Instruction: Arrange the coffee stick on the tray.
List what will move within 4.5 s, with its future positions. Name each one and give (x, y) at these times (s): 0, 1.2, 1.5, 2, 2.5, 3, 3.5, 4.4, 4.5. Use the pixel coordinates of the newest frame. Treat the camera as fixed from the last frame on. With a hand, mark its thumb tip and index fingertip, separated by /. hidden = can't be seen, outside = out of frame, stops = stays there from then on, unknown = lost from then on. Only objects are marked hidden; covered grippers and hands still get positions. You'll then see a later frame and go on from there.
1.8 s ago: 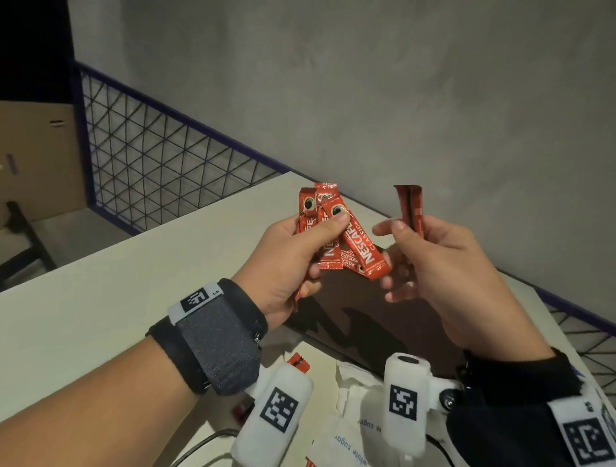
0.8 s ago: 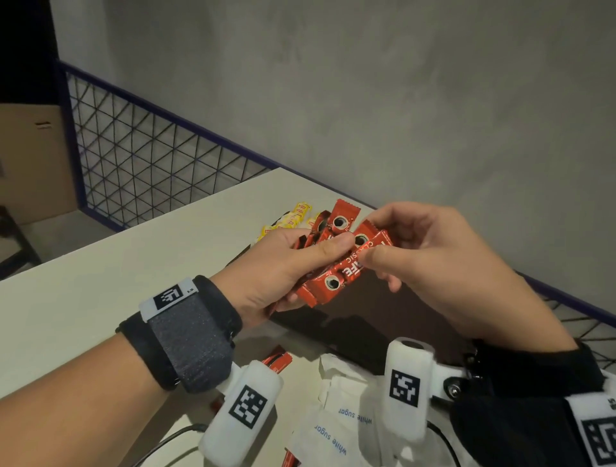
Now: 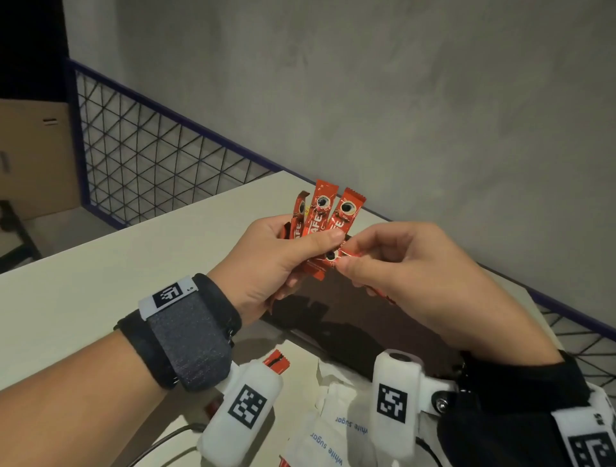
red Nescafe coffee stick: (351, 262) (359, 275) (361, 272) (359, 267) (371, 248) (360, 261) (351, 272) (338, 267) (339, 268)
bunch of red Nescafe coffee sticks: (321, 221) (331, 243) (329, 242) (325, 249) (306, 221) (288, 213) (257, 196) stops
left hand: (338, 230)/(331, 245) (355, 251)/(347, 260) (352, 257)/(347, 261) (355, 264)/(345, 271) (341, 254)/(324, 258) (333, 239)/(308, 251) (299, 200)/(279, 216) stops
right hand: (336, 258)/(343, 265) (363, 254)/(367, 235) (367, 253)/(368, 230) (364, 254)/(367, 249) (384, 235)/(382, 230) (371, 263)/(365, 258) (363, 272)/(363, 266) (343, 267)/(346, 261) (346, 267)/(347, 262)

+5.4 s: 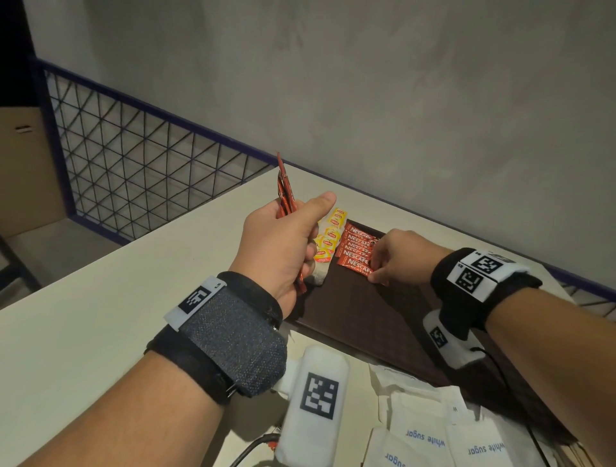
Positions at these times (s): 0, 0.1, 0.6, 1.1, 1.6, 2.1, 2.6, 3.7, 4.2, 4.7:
bunch of red Nescafe coffee sticks: (286, 195) (287, 194) (320, 223) (347, 312) (338, 307) (321, 340) hidden hidden hidden hidden
red Nescafe coffee stick: hidden hidden hidden (395, 285) (434, 308) (421, 320) (440, 256) (407, 248) (332, 191) (333, 191)
red Nescafe coffee stick: hidden hidden hidden hidden (368, 291) (406, 264) (448, 234) (429, 234) (385, 271) (359, 274)
left hand: (331, 194)/(314, 212) (334, 195)/(314, 212) (331, 201)/(331, 219) (407, 278)/(419, 309) (390, 264)/(392, 277) (443, 285)/(437, 296) (425, 272)/(415, 277) (382, 230)/(382, 239) (312, 186)/(312, 192) (315, 185)/(312, 194)
right hand: (365, 276)/(374, 269) (364, 275)/(373, 267) (362, 223)/(376, 232) (425, 253)/(427, 268) (467, 280)/(467, 280) (438, 284)/(430, 281) (476, 240)/(478, 239) (453, 246)/(454, 249) (408, 278)/(406, 275) (380, 287)/(382, 277)

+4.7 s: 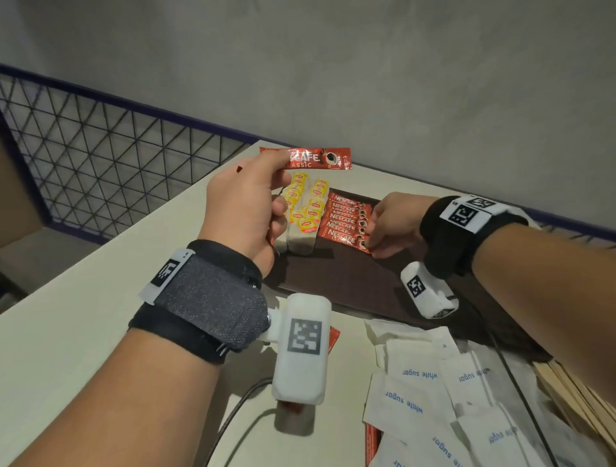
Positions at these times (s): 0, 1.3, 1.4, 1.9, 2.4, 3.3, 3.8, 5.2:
red Nescafe coffee stick: (307, 158) (324, 177) (327, 180) (335, 188) (353, 184) (372, 218) (373, 216) hidden
left hand: (288, 155)/(287, 164) (305, 170)/(306, 177) (308, 172)/(309, 180) (315, 178)/(317, 189) (315, 179)/(316, 180) (308, 180)/(305, 187) (308, 178)/(305, 188) (282, 152)/(299, 153)
right hand: (368, 249)/(369, 240) (369, 224)/(372, 221) (367, 223)/(375, 221) (363, 156)/(355, 173) (377, 194)/(371, 192) (391, 218)/(392, 219) (392, 217)/(393, 218) (285, 211)/(299, 220)

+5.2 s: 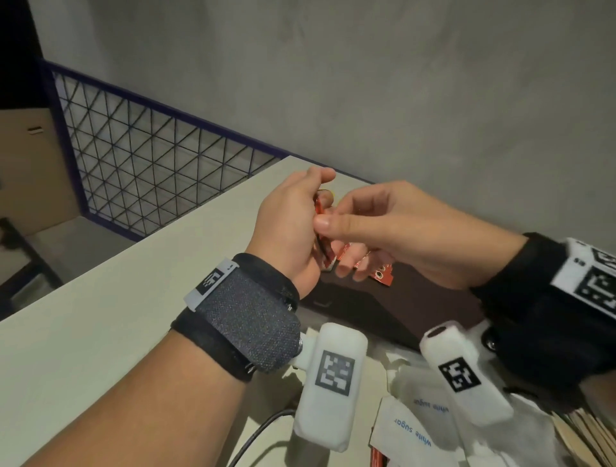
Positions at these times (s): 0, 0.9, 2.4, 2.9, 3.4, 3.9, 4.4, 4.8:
red Nescafe coffee stick: (323, 236) (366, 200) (367, 278) (365, 267) (368, 276) (371, 287) stops
red Nescafe coffee stick: (326, 363) (326, 363) (326, 363) (326, 363) (326, 363) (312, 382) (351, 353) (388, 327)
red Nescafe coffee stick: (377, 457) (377, 457) (377, 457) (377, 457) (377, 457) (377, 457) outside (369, 388)
left hand: (317, 172)/(334, 175) (356, 196)/(353, 188) (299, 172)/(298, 167) (300, 173)/(301, 167) (287, 172)/(283, 174) (284, 169)/(278, 172) (303, 176)/(304, 175) (348, 194)/(343, 196)
right hand: (318, 229)/(327, 237) (376, 216)/(373, 216) (373, 281)/(375, 276) (369, 269)/(372, 265) (350, 328)/(346, 310) outside/(308, 411) outside (373, 415)/(389, 387)

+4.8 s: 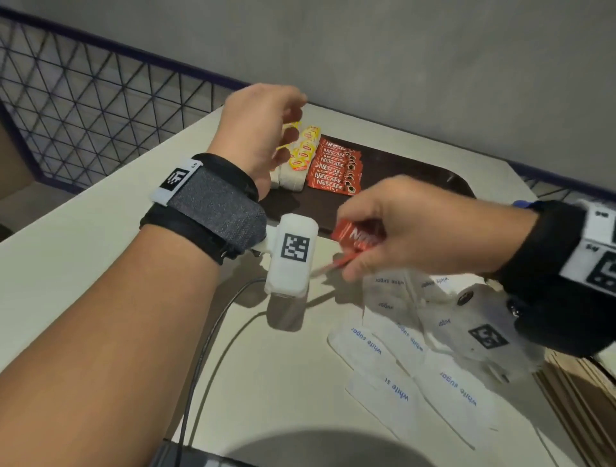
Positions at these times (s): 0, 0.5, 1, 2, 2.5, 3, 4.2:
red Nescafe coffee stick: (356, 234) (397, 167) (385, 195) (362, 251) (359, 217) (383, 143) (337, 192)
red Nescafe coffee stick: (334, 264) (378, 156) (369, 159) (356, 176) (320, 136) (366, 159) (335, 185)
left hand: (304, 100)/(299, 101) (357, 113)/(352, 144) (351, 140)/(353, 145) (344, 141)/(348, 145) (301, 107)/(307, 113) (352, 135)/(352, 137) (261, 90)/(262, 85)
right hand: (337, 281)/(349, 259) (385, 174)/(402, 176) (375, 117)/(389, 142) (386, 158)/(376, 150) (352, 236)/(360, 238) (383, 134)/(361, 152) (334, 187)/(338, 186)

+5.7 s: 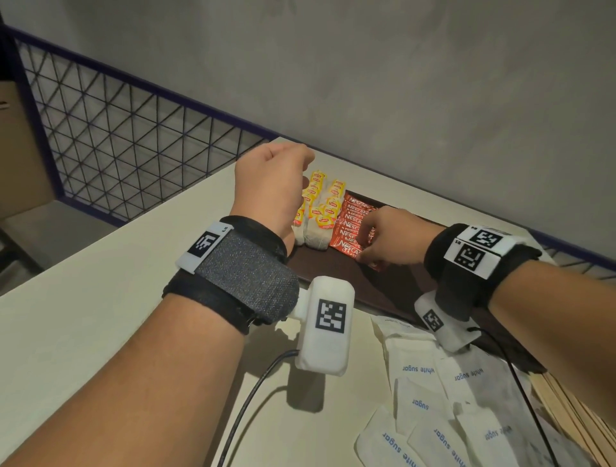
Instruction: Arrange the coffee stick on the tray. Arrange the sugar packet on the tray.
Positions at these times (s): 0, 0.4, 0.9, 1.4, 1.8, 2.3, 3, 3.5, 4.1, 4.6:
bunch of white sugar packets: (443, 395) (443, 395) (443, 395) (443, 395) (433, 405) (410, 377) (474, 323) (522, 235) (470, 253) (418, 261)
bunch of white sugar packets: hidden hidden (402, 461) (402, 461) (415, 437) (414, 382) (447, 317) (431, 383) stops
left hand: (309, 154)/(313, 150) (310, 154)/(315, 151) (319, 134)/(318, 132) outside/(503, 347) outside/(437, 382) (432, 460)/(434, 348) (479, 336)/(478, 310) (466, 380)/(462, 354) (525, 294)/(503, 222) (476, 268)/(507, 263)
right hand: (351, 255)/(360, 241) (379, 250)/(381, 244) (389, 245)/(395, 242) outside/(459, 388) outside/(487, 375) (453, 428)/(450, 355) (521, 367)/(514, 342) (599, 238)/(594, 227) (519, 245)/(502, 243) (482, 236)/(435, 249)

